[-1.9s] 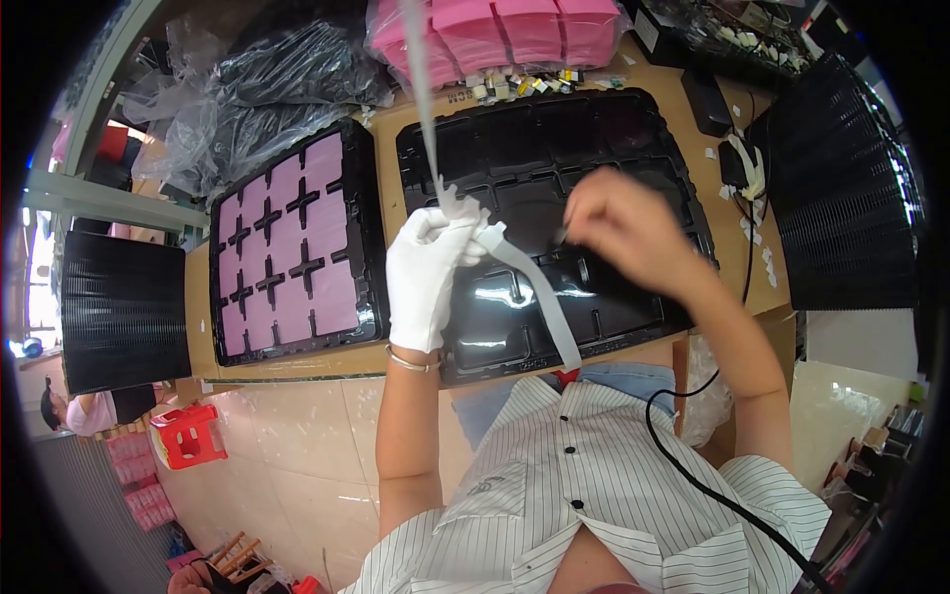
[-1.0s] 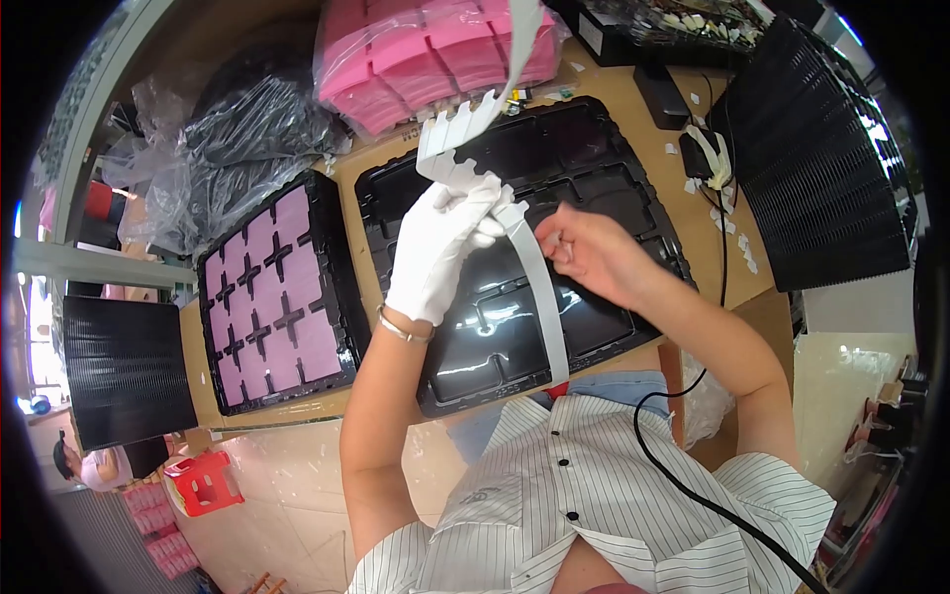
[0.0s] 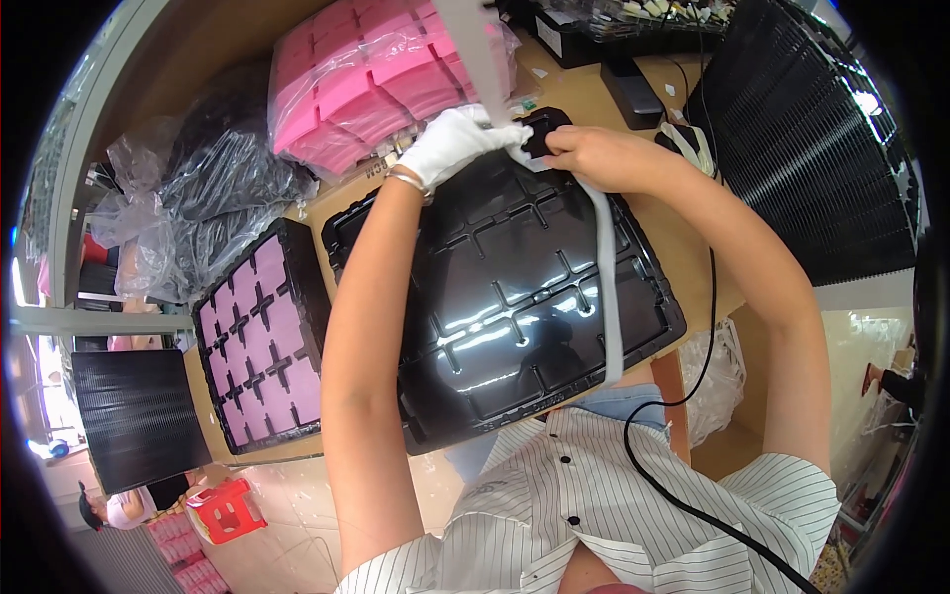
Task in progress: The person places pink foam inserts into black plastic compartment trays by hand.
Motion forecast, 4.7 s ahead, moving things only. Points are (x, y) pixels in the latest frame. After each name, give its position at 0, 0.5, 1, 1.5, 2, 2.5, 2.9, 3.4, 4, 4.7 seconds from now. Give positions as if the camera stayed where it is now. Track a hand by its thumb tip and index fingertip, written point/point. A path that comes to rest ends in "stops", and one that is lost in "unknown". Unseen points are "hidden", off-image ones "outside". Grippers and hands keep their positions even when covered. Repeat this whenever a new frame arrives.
white adhesive tape strip: (512, 146) (521, 140) (548, 126) (535, 306) (376, 319) (333, 339) (377, 330) (374, 331) (373, 330) (421, 320)
left hand: (523, 138)/(518, 133) (523, 132)/(514, 124) (553, 99)/(546, 104) (447, 291)/(450, 283) (404, 407)/(402, 397) (372, 421)/(369, 407) (381, 415)/(377, 403) (384, 407)/(380, 397) (388, 406)/(383, 396) (412, 406)/(405, 387)
right hand: (561, 168)/(551, 160) (572, 157)/(547, 150) (579, 156)/(562, 142) (506, 305)/(500, 298) (450, 407)/(451, 400) (444, 392)/(446, 386) (446, 368)/(452, 363) (456, 390)/(458, 384) (452, 380)/(454, 367) (493, 392)/(485, 383)

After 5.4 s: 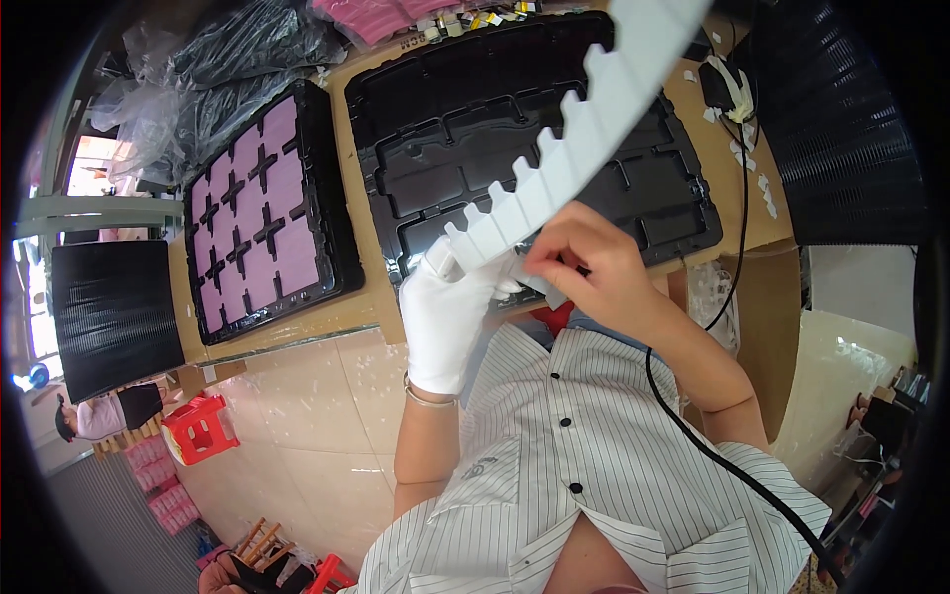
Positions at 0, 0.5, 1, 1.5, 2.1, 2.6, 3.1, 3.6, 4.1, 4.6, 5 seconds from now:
white adhesive tape strip: (549, 178) (464, 155) (377, 146) (279, 204) (439, 192) (617, 60) stops
pink foam insert sheet: hidden hidden hidden hidden hidden hidden hidden outside outside (467, 6) (522, 129)
left hand: (496, 256)/(495, 235) (496, 237)/(491, 227) (486, 242)/(478, 236) (445, 295)/(437, 284) (510, 338)/(506, 317) (585, 336)/(530, 232) (445, 217)/(410, 172) (384, 162)/(365, 124) (316, 27)/(381, 13) (361, 71)/(363, 85) (424, 223)/(388, 204)
right hand: (535, 270)/(536, 258) (667, 183)/(673, 180) (668, 184)/(677, 185) (562, 248)/(546, 232) (819, 247)/(820, 245) (754, 310)/(760, 313) outside outside outside (624, 18)/(620, 13) (673, 170)/(682, 143)

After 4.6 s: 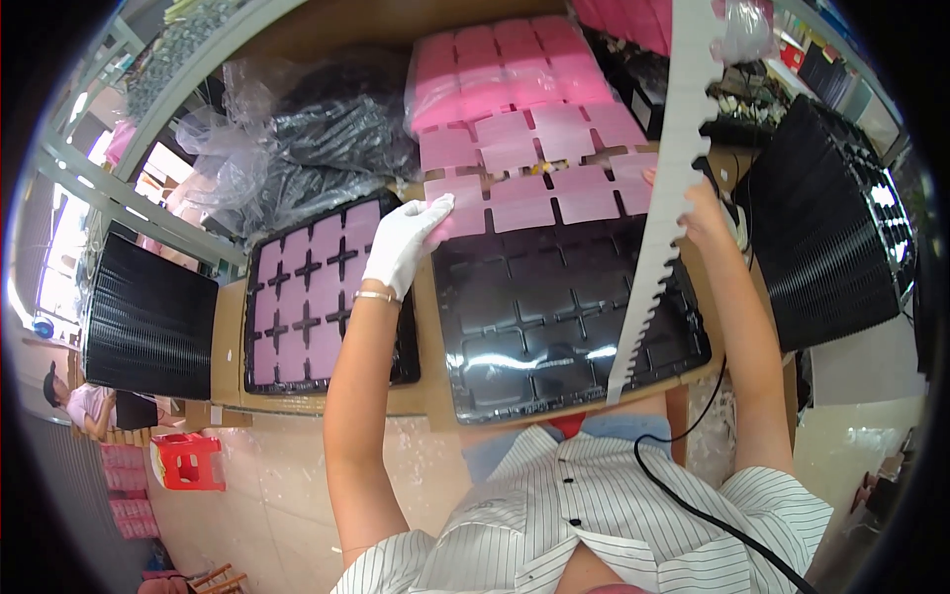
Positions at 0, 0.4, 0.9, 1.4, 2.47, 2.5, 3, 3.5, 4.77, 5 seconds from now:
black plastic compartment tray: (567, 309) (567, 309) (567, 309) (567, 309) (567, 309) (567, 309) (551, 290) (342, 298) (323, 296) (323, 296)
pink foam insert sheet: (534, 160) (564, 272) (564, 289) (567, 291) (560, 294) (560, 294) (551, 289) (342, 298) (320, 296) (320, 296)
left hand: (446, 200)/(444, 211) (481, 338)/(451, 316) (489, 364)/(460, 337) (546, 238)/(534, 228) (483, 356)/(469, 283) (481, 368)/(466, 275) (459, 349)/(432, 326) (241, 361)/(235, 349) (401, 307)/(370, 270) (437, 292)/(391, 257)
right hand: (649, 177)/(647, 169) (676, 305)/(685, 281) (669, 322)/(685, 289) (580, 227)/(576, 219) (663, 334)/(650, 265) (667, 340)/(652, 265) (711, 292)/(711, 251) (749, 313)/(741, 275) (701, 374)/(700, 317) (515, 434)/(523, 409)

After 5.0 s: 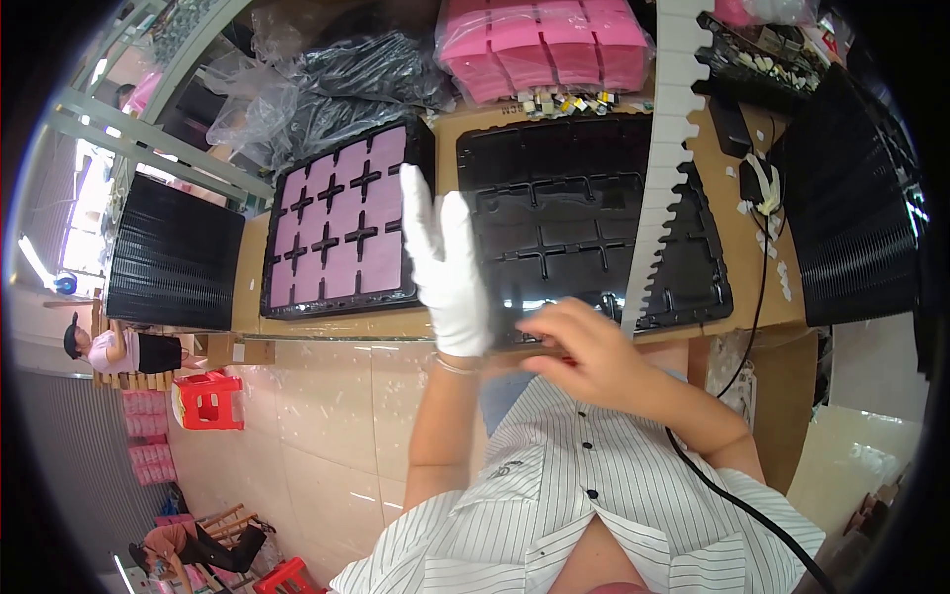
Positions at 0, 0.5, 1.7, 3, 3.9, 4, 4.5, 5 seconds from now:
white adhesive tape strip: (663, 171) (663, 171) (416, 161) (443, 154) (522, 150) (494, 153) (473, 130) (454, 126)
left hand: (454, 203)/(410, 172) (573, 226)/(567, 189) (430, 233)/(431, 228) (441, 222)/(444, 222) (517, 212)/(518, 207) (503, 209)/(506, 209) (508, 211)/(510, 216) (499, 216)/(500, 219)
right hand: (526, 358)/(536, 332) (519, 391)/(532, 389) (498, 279)/(494, 278) (525, 169)/(528, 166) (557, 247)/(560, 238) (589, 211)/(589, 203) (651, 146)/(660, 148) (655, 144)/(658, 146)

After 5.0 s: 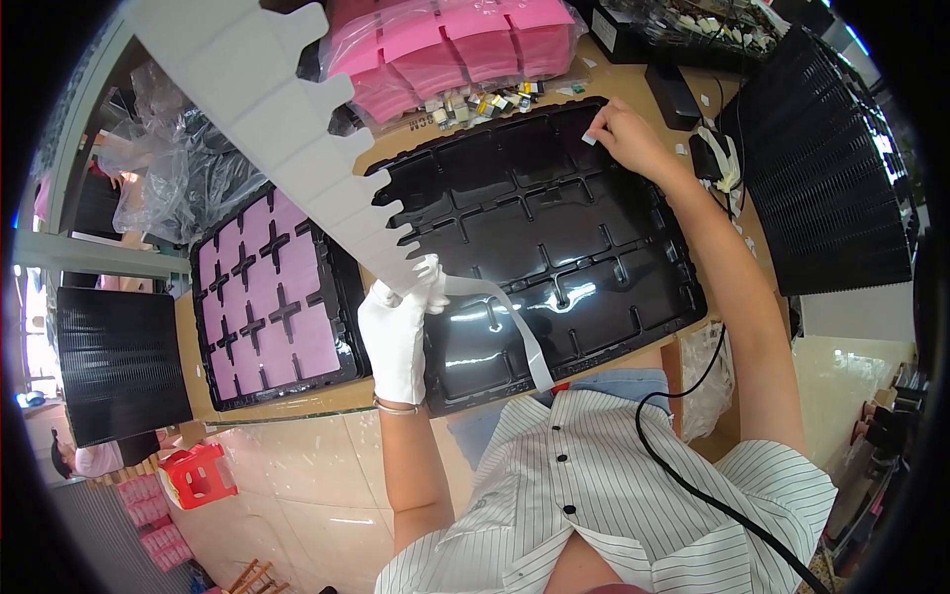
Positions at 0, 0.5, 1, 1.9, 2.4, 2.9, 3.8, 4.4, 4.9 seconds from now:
white adhesive tape strip: (341, 200) (411, 238) (425, 254) (378, 315) (404, 308) (409, 300) (459, 279) (352, 261) (350, 240)
left hand: (428, 263)/(431, 262) (449, 296)/(452, 294) (429, 323)/(415, 311) (392, 361)/(390, 357) (397, 364)/(393, 356) (406, 358)/(399, 353) (460, 348)/(453, 343) (460, 344)/(449, 330) (462, 347)/(450, 333)
right hand: (593, 128)/(597, 129) (561, 240)/(550, 235) (479, 336)/(482, 331) (479, 329)/(483, 323) (481, 326)/(488, 319) (488, 340)/(496, 338) (629, 298)/(630, 292) (651, 267)/(660, 265) (782, 320)/(772, 327)

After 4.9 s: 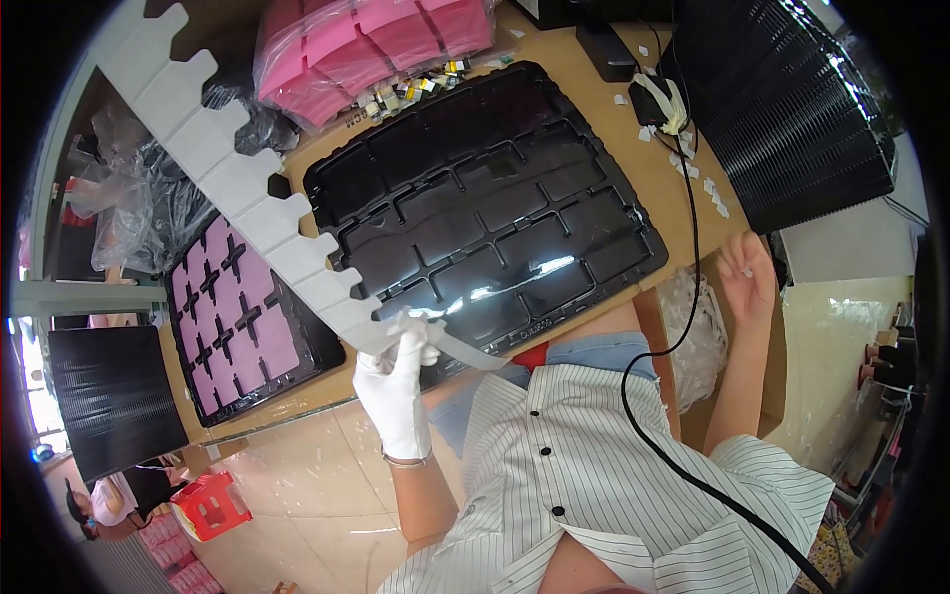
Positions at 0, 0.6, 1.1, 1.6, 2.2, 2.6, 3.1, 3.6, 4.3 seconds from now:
white adhesive tape strip: (275, 230) (422, 136) (635, 6) stops
pink foam insert sheet: hidden hidden outside outside outside outside (368, 57) (444, 149) (466, 215)
left hand: (411, 326)/(399, 316) (495, 324)/(494, 316) (541, 356)/(545, 331) (396, 135)/(391, 119) (381, 65)/(380, 48) (385, 61)/(360, 33) (254, 130)/(287, 127) (373, 270)/(330, 245) (412, 333)/(370, 302)
right hand: (758, 255)/(748, 264) (780, 241)/(787, 239) (341, 44)/(334, 30) (354, 31)/(357, 30) (344, 36)/(347, 34) (316, 8)/outside (486, 26)/(476, 35) (600, 171)/(604, 145) (610, 234)/(620, 186)

